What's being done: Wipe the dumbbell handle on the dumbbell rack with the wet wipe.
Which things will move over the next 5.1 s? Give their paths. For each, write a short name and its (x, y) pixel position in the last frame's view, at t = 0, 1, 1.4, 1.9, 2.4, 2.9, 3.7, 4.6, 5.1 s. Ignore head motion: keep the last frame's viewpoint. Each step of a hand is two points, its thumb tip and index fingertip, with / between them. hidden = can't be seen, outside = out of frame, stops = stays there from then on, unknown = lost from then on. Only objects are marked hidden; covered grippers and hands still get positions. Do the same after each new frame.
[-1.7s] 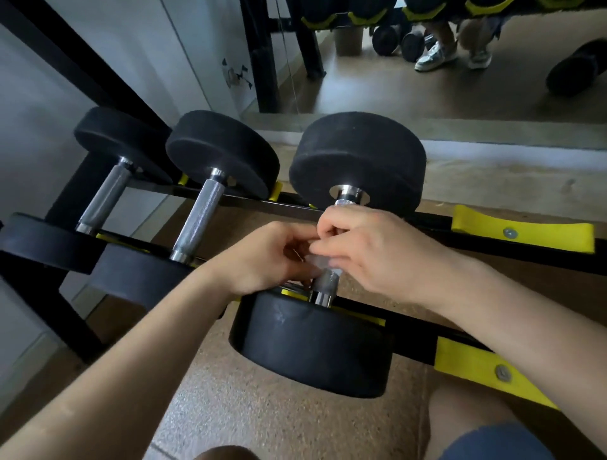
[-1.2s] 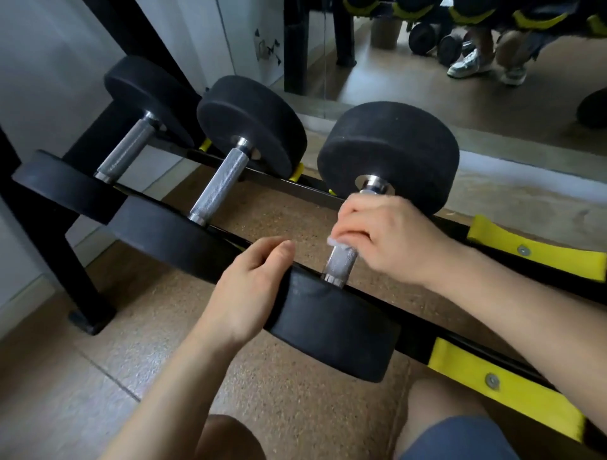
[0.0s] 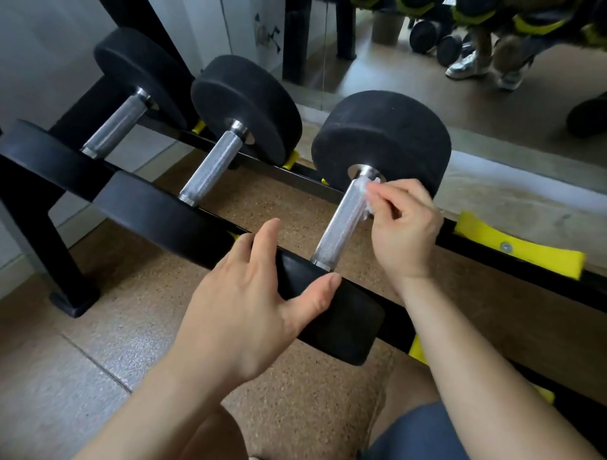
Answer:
white wet wipe: (371, 193) (314, 240) (326, 240) (198, 119) (205, 154) (220, 179) (184, 158) (201, 173) (181, 180)
left hand: (338, 289)/(286, 207) (315, 277)/(292, 210) (287, 229)/(287, 208) (209, 129)/(203, 107) (170, 127)/(175, 137) (218, 156)/(188, 156) (169, 152)/(181, 148) (163, 158)/(170, 163) (195, 198)/(137, 144)
right hand: (369, 199)/(365, 191) (332, 232)/(321, 242) (335, 248)/(325, 241) (207, 148)/(209, 136) (222, 153)/(222, 165) (224, 164)/(221, 179) (185, 172)/(183, 171) (195, 163)/(188, 167) (183, 171)/(181, 177)

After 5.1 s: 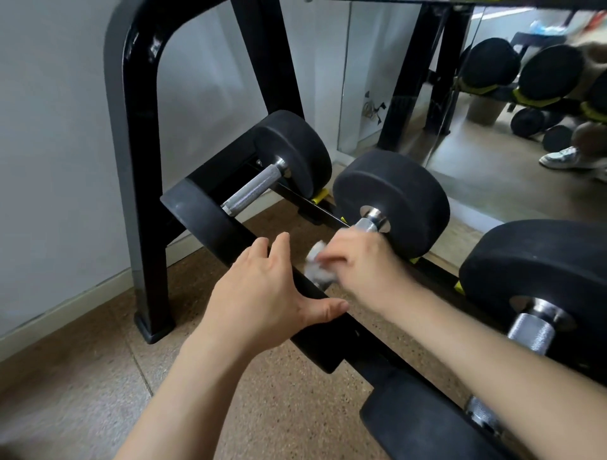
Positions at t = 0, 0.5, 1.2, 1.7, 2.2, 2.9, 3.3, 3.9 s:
white wet wipe: (318, 265) (342, 242) (355, 227) (364, 230) (371, 234) (378, 214) (374, 222) (358, 227)
left hand: (350, 305)/(288, 224) (351, 294)/(328, 235) (317, 259)/(330, 257) (353, 245)/(357, 241) (366, 209)/(358, 213) (384, 234)/(384, 210) (379, 231)/(362, 223) (350, 236)/(343, 240)
right hand: (323, 258)/(316, 260) (341, 237)/(339, 246) (363, 231)/(360, 236) (373, 226)/(371, 230) (378, 227)/(376, 231) (395, 261)/(382, 223) (396, 259)/(385, 225) (355, 240)/(359, 247)

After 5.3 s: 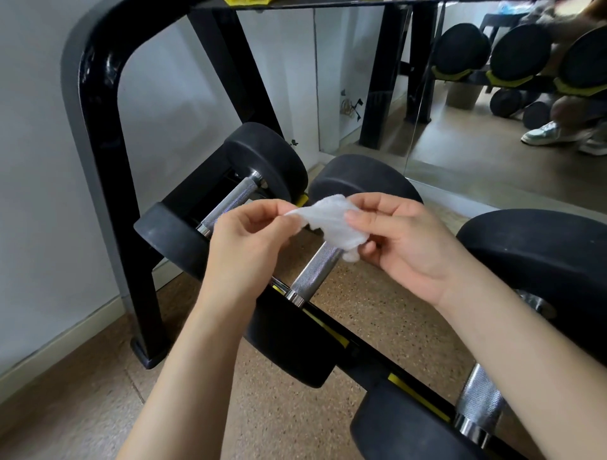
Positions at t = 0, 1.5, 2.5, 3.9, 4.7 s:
white wet wipe: (332, 222) (302, 275) (302, 272) (299, 273) (306, 250)
left hand: (304, 216)/(307, 220) (295, 266)/(296, 270) (289, 266)/(303, 264) (306, 325)/(252, 237) (292, 266)/(309, 247)
right hand: (344, 218)/(339, 208) (315, 267)/(299, 263) (313, 272)/(318, 274) (308, 271)/(296, 277) (327, 267)/(321, 264)

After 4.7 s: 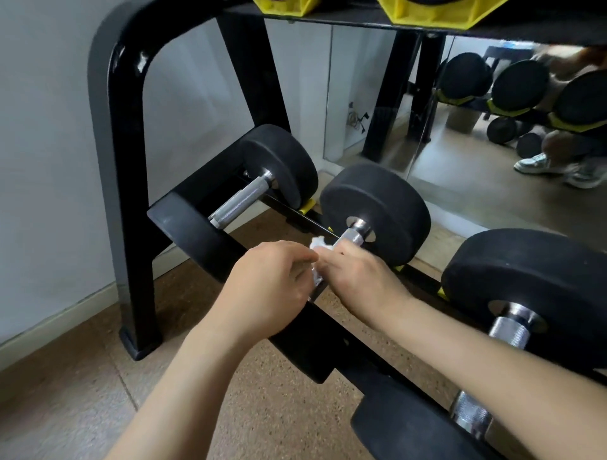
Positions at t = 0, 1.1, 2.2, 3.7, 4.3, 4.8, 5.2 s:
white wet wipe: (319, 250) (368, 248) (313, 295) (313, 266) (324, 248) (356, 222) (360, 227)
left hand: (307, 264)/(323, 248) (361, 234)/(351, 237) (287, 257)/(291, 244) (289, 265)/(263, 253) (292, 266)/(283, 254) (356, 252)/(364, 232) (362, 226)/(355, 224)
right hand: (336, 268)/(329, 265) (379, 257)/(368, 249) (320, 296)/(309, 296) (327, 256)/(318, 265) (333, 249)/(334, 254) (360, 243)/(354, 208) (374, 249)/(360, 218)

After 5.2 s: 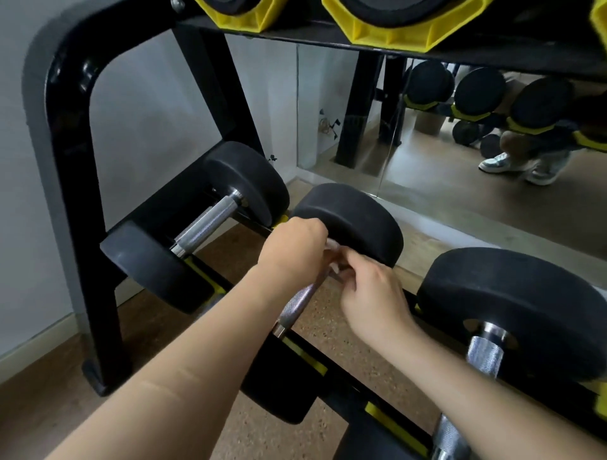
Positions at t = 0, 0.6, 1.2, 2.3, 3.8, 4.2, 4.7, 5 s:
white wet wipe: (333, 248) (301, 285) hidden hidden (225, 198) (219, 197) (172, 232) (190, 222)
left hand: (334, 247)/(327, 245) (287, 285)/(281, 289) unknown
right hand: (347, 272)/(332, 240) (296, 286)/(293, 268) unknown

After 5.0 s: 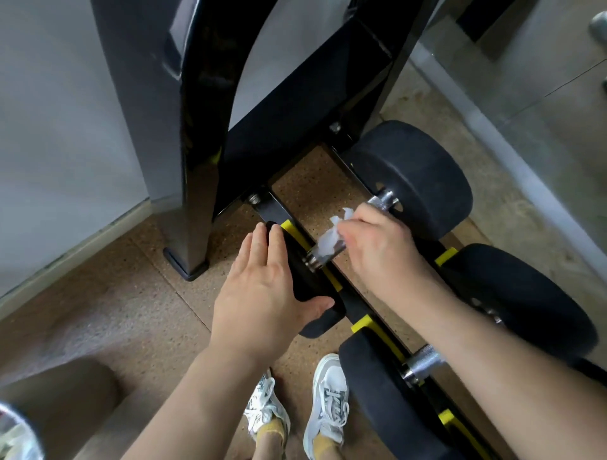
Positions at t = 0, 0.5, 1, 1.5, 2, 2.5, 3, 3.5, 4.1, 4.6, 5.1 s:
white wet wipe: (332, 235) (334, 220) (336, 220) (372, 200) (384, 197) (384, 200) (377, 218) (362, 230) (383, 197) (352, 210) (319, 231)
left hand: (336, 288)/(275, 208) (332, 290)/(273, 207) (323, 312)/(274, 248) (356, 238)/(377, 207) (376, 185)/(365, 198) (374, 204)/(368, 200) (365, 244)/(397, 206) (336, 248)/(367, 220) (324, 297)/(295, 210) (323, 300)/(294, 210) (323, 293)/(291, 203)
right hand: (347, 234)/(343, 243) (348, 230)/(343, 230) (343, 235)/(338, 233) (365, 227)/(364, 197) (386, 242)/(387, 200) (388, 212)/(385, 206) (378, 219)/(386, 216) (365, 224)/(371, 212) (389, 200)/(390, 202) (359, 209)/(359, 217) (338, 253)/(332, 241)

